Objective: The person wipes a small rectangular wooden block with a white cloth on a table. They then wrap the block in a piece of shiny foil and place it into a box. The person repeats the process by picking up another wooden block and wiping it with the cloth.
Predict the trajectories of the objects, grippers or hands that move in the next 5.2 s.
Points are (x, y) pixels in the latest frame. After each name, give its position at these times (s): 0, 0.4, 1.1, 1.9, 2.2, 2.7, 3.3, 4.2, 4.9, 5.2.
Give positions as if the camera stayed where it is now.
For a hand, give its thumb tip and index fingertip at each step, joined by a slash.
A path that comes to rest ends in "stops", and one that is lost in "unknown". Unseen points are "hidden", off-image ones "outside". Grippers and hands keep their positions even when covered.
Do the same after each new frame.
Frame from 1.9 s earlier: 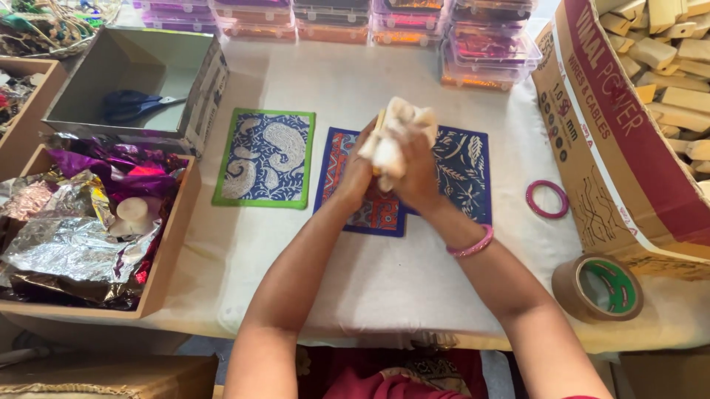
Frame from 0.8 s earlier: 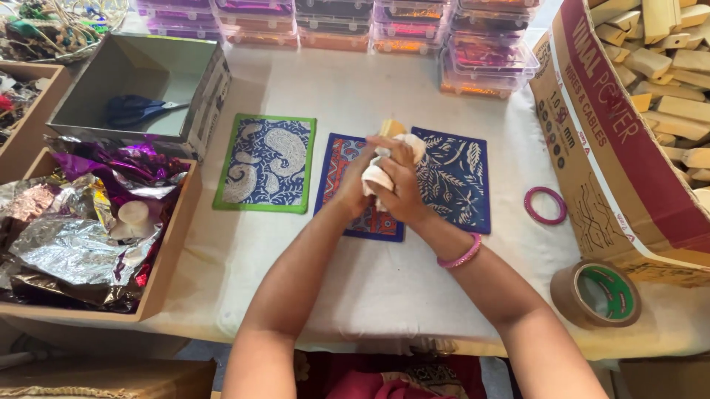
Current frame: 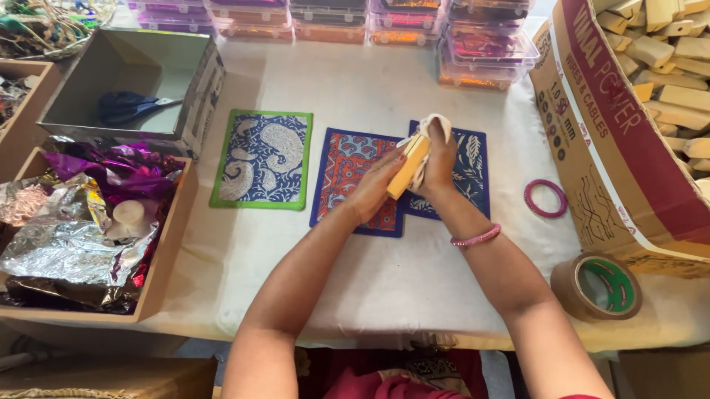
white cloth: (426, 144) (380, 161) (410, 141) (394, 130) (410, 164) (373, 159) (399, 153) (368, 169) (391, 162) (413, 170)
rectangular wooden block: (408, 166) (375, 133) (395, 179) (384, 177) (401, 156) (369, 132) (391, 141) (335, 132) (366, 158) (378, 160)
left hand: (401, 157)/(412, 147) (361, 142)/(363, 117) (394, 157)/(402, 143) (380, 149)/(384, 130) (404, 174)/(410, 144) (360, 142)/(364, 125) (383, 148)/(379, 122) (338, 135)/(332, 119) (379, 173)/(367, 151) (370, 175)/(366, 154)
right hand: (426, 125)/(420, 123) (367, 167)/(386, 140) (402, 138)/(406, 120) (388, 145)/(391, 128) (413, 124)/(405, 128) (362, 174)/(368, 140) (393, 148)/(403, 132) (364, 181)/(366, 146) (393, 178)/(381, 146) (419, 156)/(408, 133)

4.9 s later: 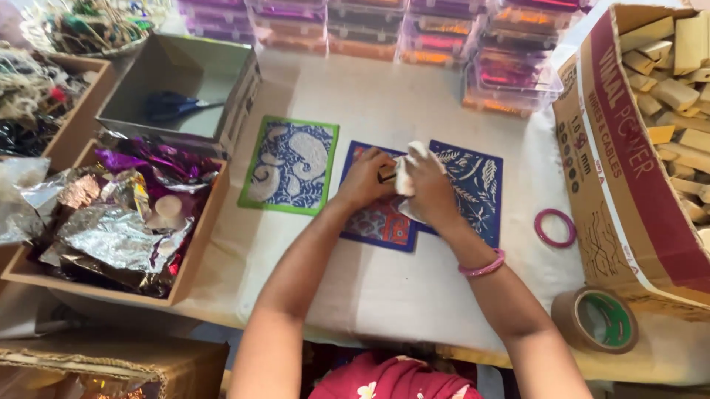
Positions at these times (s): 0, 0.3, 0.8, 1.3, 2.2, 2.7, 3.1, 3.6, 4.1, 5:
white cloth: (413, 175) (434, 184) (431, 140) (467, 162) stops
rectangular wooden block: (390, 174) (402, 178) (380, 166) (369, 176) (369, 176) (395, 189) (403, 173) (361, 177) (375, 169) (389, 169)
silver and copper foil sheet: (120, 235) (120, 235) (120, 235) (126, 235) (118, 224) (230, 217) (364, 186) (370, 159) (391, 142) (391, 147)
left hand: (401, 187)/(391, 165) (392, 189)/(390, 167) (377, 184)/(371, 151) (111, 187)/(83, 174) (100, 184)/(102, 181) (229, 124)/(210, 118) (351, 135)/(342, 125) (366, 129)/(342, 111) (346, 155)/(353, 126) (369, 182)/(377, 162)
right hand: (413, 194)/(405, 162) (442, 174)/(434, 151) (406, 163)/(410, 119) (180, 232)/(163, 212) (242, 242)/(229, 229) (381, 204)/(380, 166) (395, 189)/(397, 158) (358, 195)/(363, 161) (375, 188)/(376, 157) (405, 154)/(411, 147)

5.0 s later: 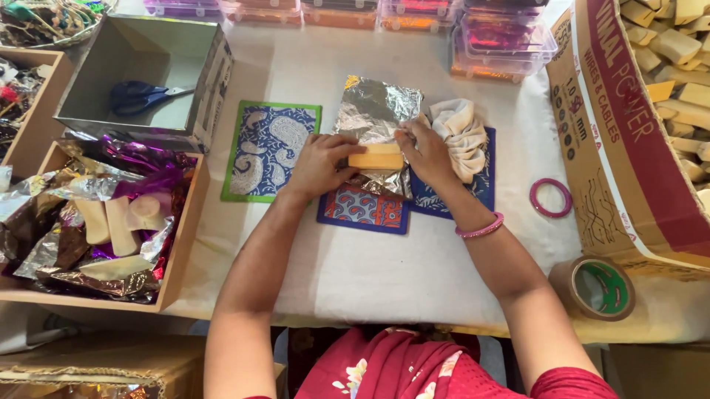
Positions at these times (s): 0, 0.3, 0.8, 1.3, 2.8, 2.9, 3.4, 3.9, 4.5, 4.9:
rectangular wooden block: (375, 157) (379, 159) (378, 155) (371, 142) (365, 155) (368, 156) (372, 159) stops
left hand: (356, 170)/(363, 149) (355, 174)/(368, 152) (361, 168)/(364, 146) (357, 159)/(359, 135) (366, 184)/(367, 158) (361, 176)/(362, 162) (364, 178)/(344, 169) (353, 181)/(358, 164) (354, 184)/(350, 176) (358, 171)/(355, 161)
right hand: (391, 138)/(397, 129) (412, 122)/(412, 122) (403, 140)/(418, 122) (403, 141)/(420, 103) (375, 169)/(380, 161) (371, 172)/(382, 162) (392, 185)/(396, 165) (390, 165)/(397, 156) (386, 177)/(387, 144) (386, 178)/(389, 163)

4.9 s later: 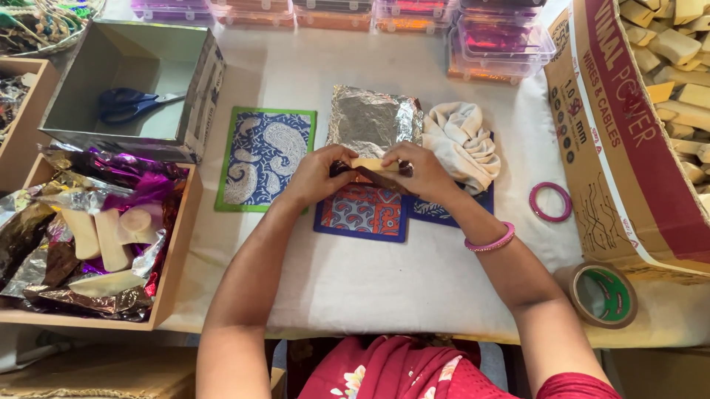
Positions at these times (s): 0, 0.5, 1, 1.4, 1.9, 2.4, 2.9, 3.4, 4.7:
silver and copper foil sheet: (375, 132) (378, 136) (374, 143) (373, 143) (373, 142) (371, 143) (370, 149) (374, 153) (380, 156)
left hand: (355, 175)/(352, 165) (366, 171)/(358, 166) (370, 170)/(358, 165) (359, 160)/(362, 151) (369, 197)/(374, 168) (372, 194)/(370, 167) (374, 181)/(365, 167) (374, 170)/(376, 159) (372, 173)/(375, 147)
right hand: (384, 181)/(387, 166) (405, 181)/(412, 172) (391, 181)/(378, 170) (384, 186)/(376, 165) (385, 189)/(376, 149) (398, 152)/(393, 135) (388, 182)/(388, 163) (390, 164)/(389, 161) (387, 169)/(386, 141)

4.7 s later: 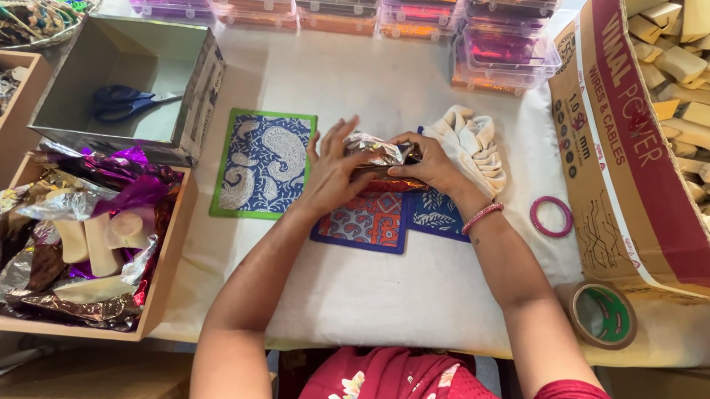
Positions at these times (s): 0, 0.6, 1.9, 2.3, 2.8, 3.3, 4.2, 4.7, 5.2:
silver and copper foil sheet: (382, 162) (373, 173) (375, 171) (370, 172) (366, 168) (379, 168) (378, 168) (476, 104) (496, 71)
left hand: (374, 179)/(377, 153) (363, 173)/(357, 163) (354, 170)/(367, 152) (362, 172)/(364, 160) (348, 167)/(352, 161) (370, 175)/(375, 167) (366, 171)/(375, 157) (365, 169)/(363, 167) (373, 169)/(362, 167)
right hand: (388, 175)/(388, 147) (388, 170)/(389, 150) (406, 170)/(393, 162) (385, 188)/(384, 168) (387, 180)/(383, 163) (396, 173)/(389, 161) (392, 174)/(383, 155) (496, 113)/(502, 90) (519, 83)/(519, 58)

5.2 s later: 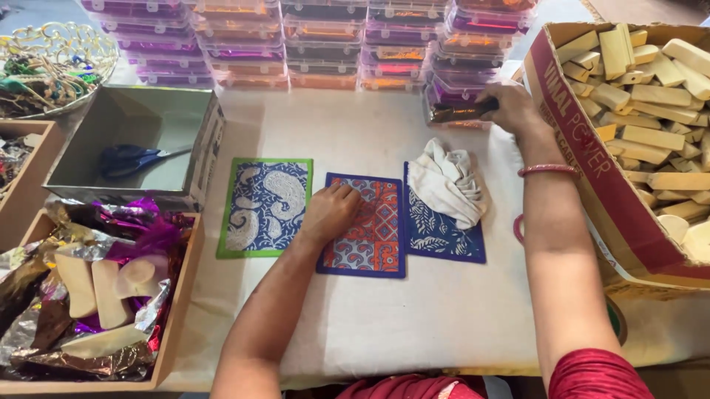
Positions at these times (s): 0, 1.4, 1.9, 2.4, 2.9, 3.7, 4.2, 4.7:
clear plastic lidded box: (460, 94) (463, 101) (464, 98) (463, 99) (467, 98) (479, 95) stops
right hand: (482, 120)/(479, 99) (467, 96)/(474, 96) (447, 103)/(471, 91) (442, 101)/(470, 91) (456, 99)/(470, 85) (676, 118)/(706, 112) (624, 199)/(647, 206) (642, 207)/(652, 215)

